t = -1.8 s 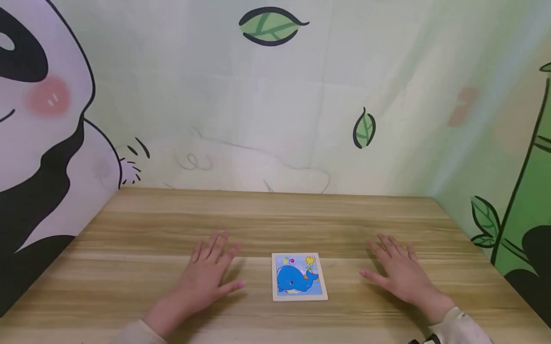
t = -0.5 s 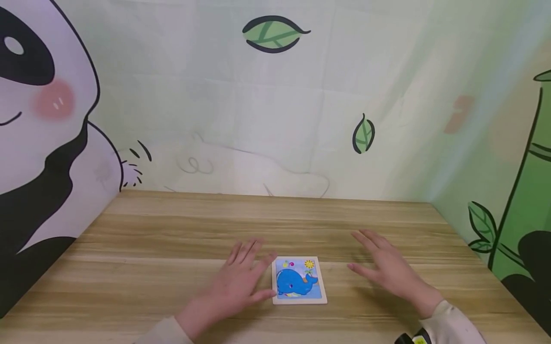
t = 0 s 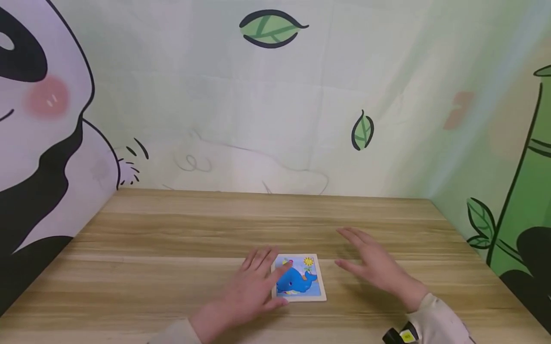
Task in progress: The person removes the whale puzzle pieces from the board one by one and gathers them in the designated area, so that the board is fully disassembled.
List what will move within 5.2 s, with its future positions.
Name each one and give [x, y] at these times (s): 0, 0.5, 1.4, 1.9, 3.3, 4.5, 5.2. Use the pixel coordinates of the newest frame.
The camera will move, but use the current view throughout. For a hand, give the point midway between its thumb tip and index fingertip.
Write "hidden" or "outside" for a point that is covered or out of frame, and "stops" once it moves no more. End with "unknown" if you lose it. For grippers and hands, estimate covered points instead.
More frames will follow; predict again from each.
left hand: [287, 272] [296, 285] [301, 294] stops
right hand: [328, 238] [317, 239] [297, 239] [291, 246] [280, 253] stops

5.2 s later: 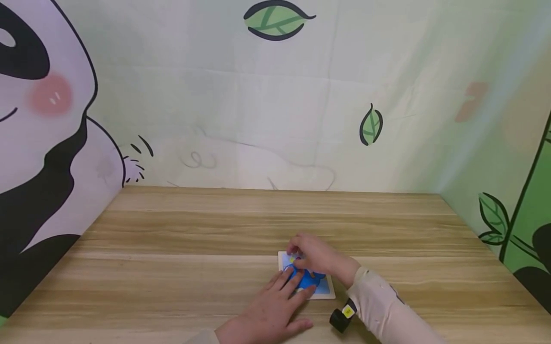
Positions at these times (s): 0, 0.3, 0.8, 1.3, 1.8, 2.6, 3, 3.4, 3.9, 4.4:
light blue corner puzzle piece: [288, 261] [288, 261] [288, 261] [289, 260] [290, 259] [292, 257] [297, 254] [306, 251] [321, 249] [332, 250]
right hand: [287, 252] [287, 253] [287, 252] [287, 251] [286, 250] [288, 246] [294, 242] [301, 239] [314, 236] [324, 237]

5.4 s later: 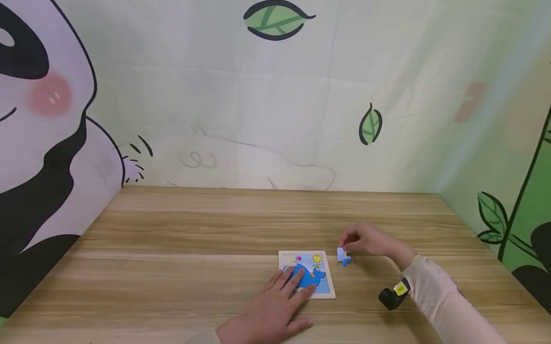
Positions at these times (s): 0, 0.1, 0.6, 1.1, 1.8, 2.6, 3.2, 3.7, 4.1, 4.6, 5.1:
right hand: [334, 242] [334, 242] [332, 241] [331, 241] [332, 236] [325, 227] [313, 228] [302, 235] [297, 244] [294, 249] [295, 251]

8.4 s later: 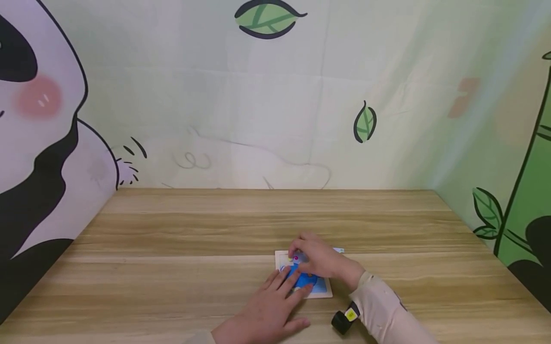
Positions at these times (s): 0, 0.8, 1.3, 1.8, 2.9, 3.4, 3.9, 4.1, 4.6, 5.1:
puzzle piece with pink dot: [299, 258] [300, 257] [301, 256] [302, 254] [305, 250] [317, 249] [328, 245] [333, 244] [343, 245] [351, 251]
right hand: [289, 255] [290, 255] [291, 250] [292, 246] [298, 240] [308, 237] [319, 234] [323, 233] [331, 233] [339, 239]

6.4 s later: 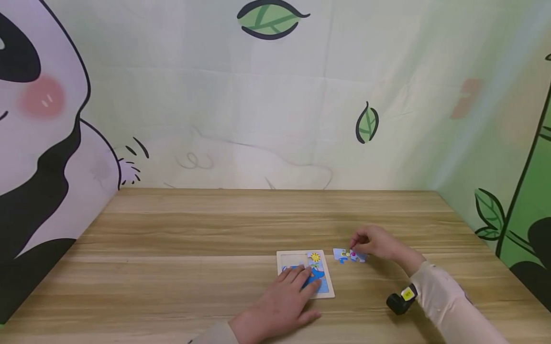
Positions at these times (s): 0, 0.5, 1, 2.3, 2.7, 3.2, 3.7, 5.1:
right hand: [342, 242] [343, 239] [338, 234] [316, 241] [312, 246] [309, 249] [309, 249] [314, 243]

